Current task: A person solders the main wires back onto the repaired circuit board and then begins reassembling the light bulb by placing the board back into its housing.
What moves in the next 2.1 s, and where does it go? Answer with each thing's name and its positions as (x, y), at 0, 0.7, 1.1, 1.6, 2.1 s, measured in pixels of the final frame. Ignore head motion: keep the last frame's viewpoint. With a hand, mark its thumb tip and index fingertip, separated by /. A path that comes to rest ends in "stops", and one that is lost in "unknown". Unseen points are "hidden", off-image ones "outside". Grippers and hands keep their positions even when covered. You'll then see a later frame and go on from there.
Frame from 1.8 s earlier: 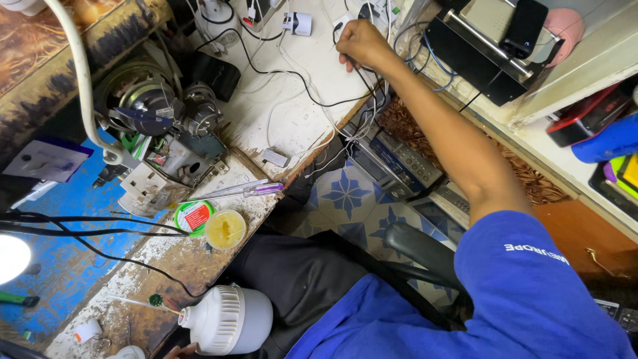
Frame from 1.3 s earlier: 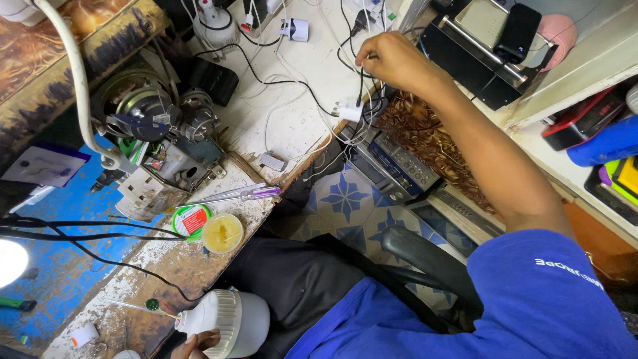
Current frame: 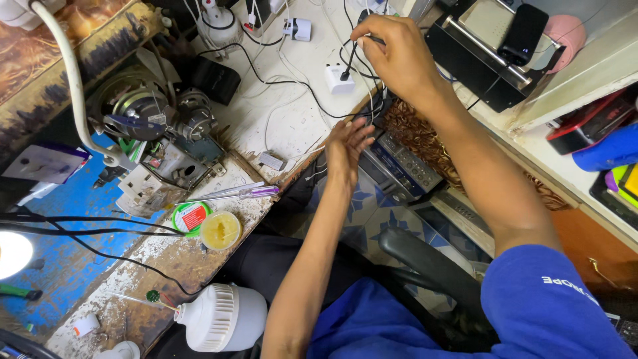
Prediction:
white plug adapter with black cable: (339, 78) (340, 80) (342, 101) (342, 133) (341, 168)
left hand: (352, 133)/(344, 125) (339, 119)/(342, 106) (361, 118)/(337, 76) (353, 126)/(346, 118) (334, 153)/(344, 145)
right hand: (365, 44)/(353, 43) (358, 52)/(349, 54) (347, 67)/(340, 66) (345, 65)/(342, 67) (348, 99)/(344, 95)

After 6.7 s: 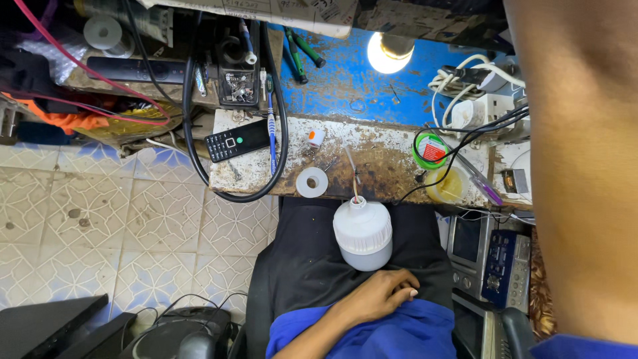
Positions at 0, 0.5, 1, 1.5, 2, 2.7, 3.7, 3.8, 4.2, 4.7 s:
large white LED bulb: (363, 233) (363, 233) (363, 233) (363, 233) (370, 241) (378, 253) stops
small white bulb base cap with orange sticker: (315, 137) (315, 137) (324, 156) (336, 180) (351, 210) (355, 233) (373, 237) (376, 240) (377, 242) (384, 237)
small round green circuit board: (357, 177) (357, 177) (357, 177) (357, 177) (378, 203) (377, 256) (398, 245) (408, 247) (406, 242) (405, 240)
left hand: (416, 297)/(419, 295) (429, 310)/(432, 305) (326, 135)/(309, 125) (330, 143)/(310, 133) (361, 227)/(355, 199) (344, 230)/(364, 229) (381, 253)/(375, 235) (382, 254)/(381, 239) (381, 253)/(376, 253) (378, 249)/(384, 249)

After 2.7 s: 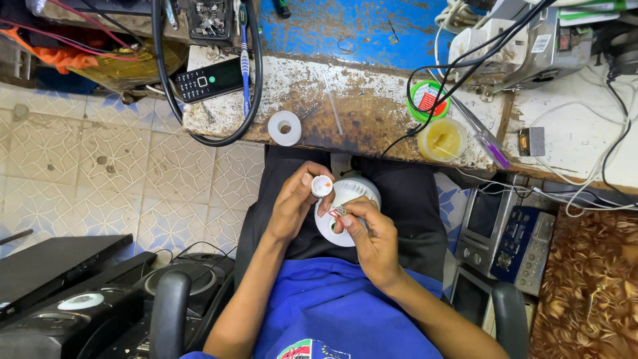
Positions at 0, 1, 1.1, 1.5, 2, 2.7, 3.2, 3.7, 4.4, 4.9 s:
large white LED bulb: (348, 209) (348, 209) (348, 210) (347, 208) (347, 208) (346, 203) (343, 204) (347, 204) (345, 193) (344, 202)
small white bulb base cap with orange sticker: (322, 185) (336, 190) (338, 193) (338, 194) (343, 189) (325, 181) (324, 181) (324, 187) (317, 188) (308, 196)
small round green circuit board: (339, 210) (364, 201) (376, 204) (374, 199) (373, 196) (351, 190) (346, 187) (348, 185) (325, 199) (326, 200)
left hand: (308, 181)/(334, 183) (344, 207)/(338, 188) (343, 208)/(343, 192) (341, 207)/(336, 207) (335, 202)/(343, 202) (310, 181)/(319, 174) (309, 183)/(319, 175) (309, 190)/(319, 181) (301, 193)/(309, 184) (299, 195)/(311, 191)
right hand: (346, 221)/(338, 222) (350, 215)/(357, 208) (346, 215)/(354, 203) (343, 210)/(348, 203) (350, 205)/(348, 203) (343, 206)/(354, 194) (348, 200)/(346, 197) (349, 198)/(345, 190) (336, 203)/(332, 201) (338, 211)/(334, 209)

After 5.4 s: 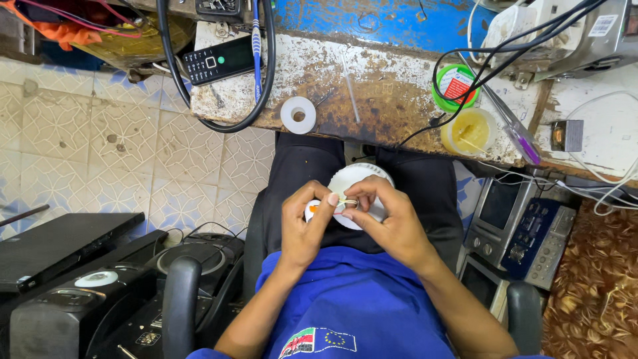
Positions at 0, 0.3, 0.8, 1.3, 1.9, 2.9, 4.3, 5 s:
small white bulb base cap with orange sticker: (313, 210) (307, 202) (303, 199) (310, 196) (311, 196) (315, 205) stops
small round green circuit board: (340, 200) (333, 191) (320, 193) (310, 197) (313, 199) (321, 209) hidden hidden
left hand: (338, 199)/(338, 212) (327, 189)/(327, 207) (286, 183)/(317, 191) (295, 188)/(321, 194) (295, 192)/(321, 196) (301, 213)/(329, 182) (316, 218)/(316, 192) (312, 216)/(315, 194)
right hand: (346, 218)/(346, 199) (336, 201)/(334, 190) (333, 205)/(328, 199) (322, 208)/(323, 210) (323, 208)/(325, 210) (330, 217)/(333, 213) (338, 212)/(339, 208) (333, 213)/(336, 210)

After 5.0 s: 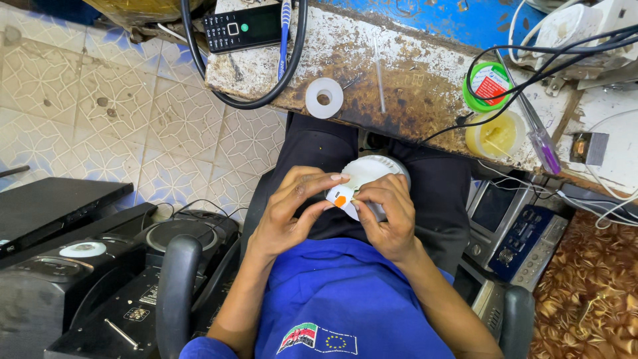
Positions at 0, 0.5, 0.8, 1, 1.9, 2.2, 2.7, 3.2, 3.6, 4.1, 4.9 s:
small white bulb base cap with orange sticker: (340, 196) (340, 194) (342, 193) (342, 192) (337, 182) (337, 181) (337, 181) (336, 180) stops
left hand: (335, 207)/(342, 184) (335, 206)/(343, 181) (336, 204)/(344, 180) (337, 203)/(346, 184) (339, 198)/(340, 174) (343, 197)/(342, 173) (341, 196)/(339, 172) (340, 194)/(340, 170) (338, 193)/(339, 170) (337, 193)/(340, 170) (333, 195)/(335, 165)
right hand: (355, 205)/(357, 203) (357, 204)/(358, 201) (358, 202)/(359, 200) (358, 200)/(360, 197) (342, 193)/(350, 195) (343, 191)/(350, 196) (343, 192)/(349, 198) (342, 193)/(349, 198) (341, 191)/(348, 196) (341, 190)/(348, 192) (341, 186)/(345, 189)

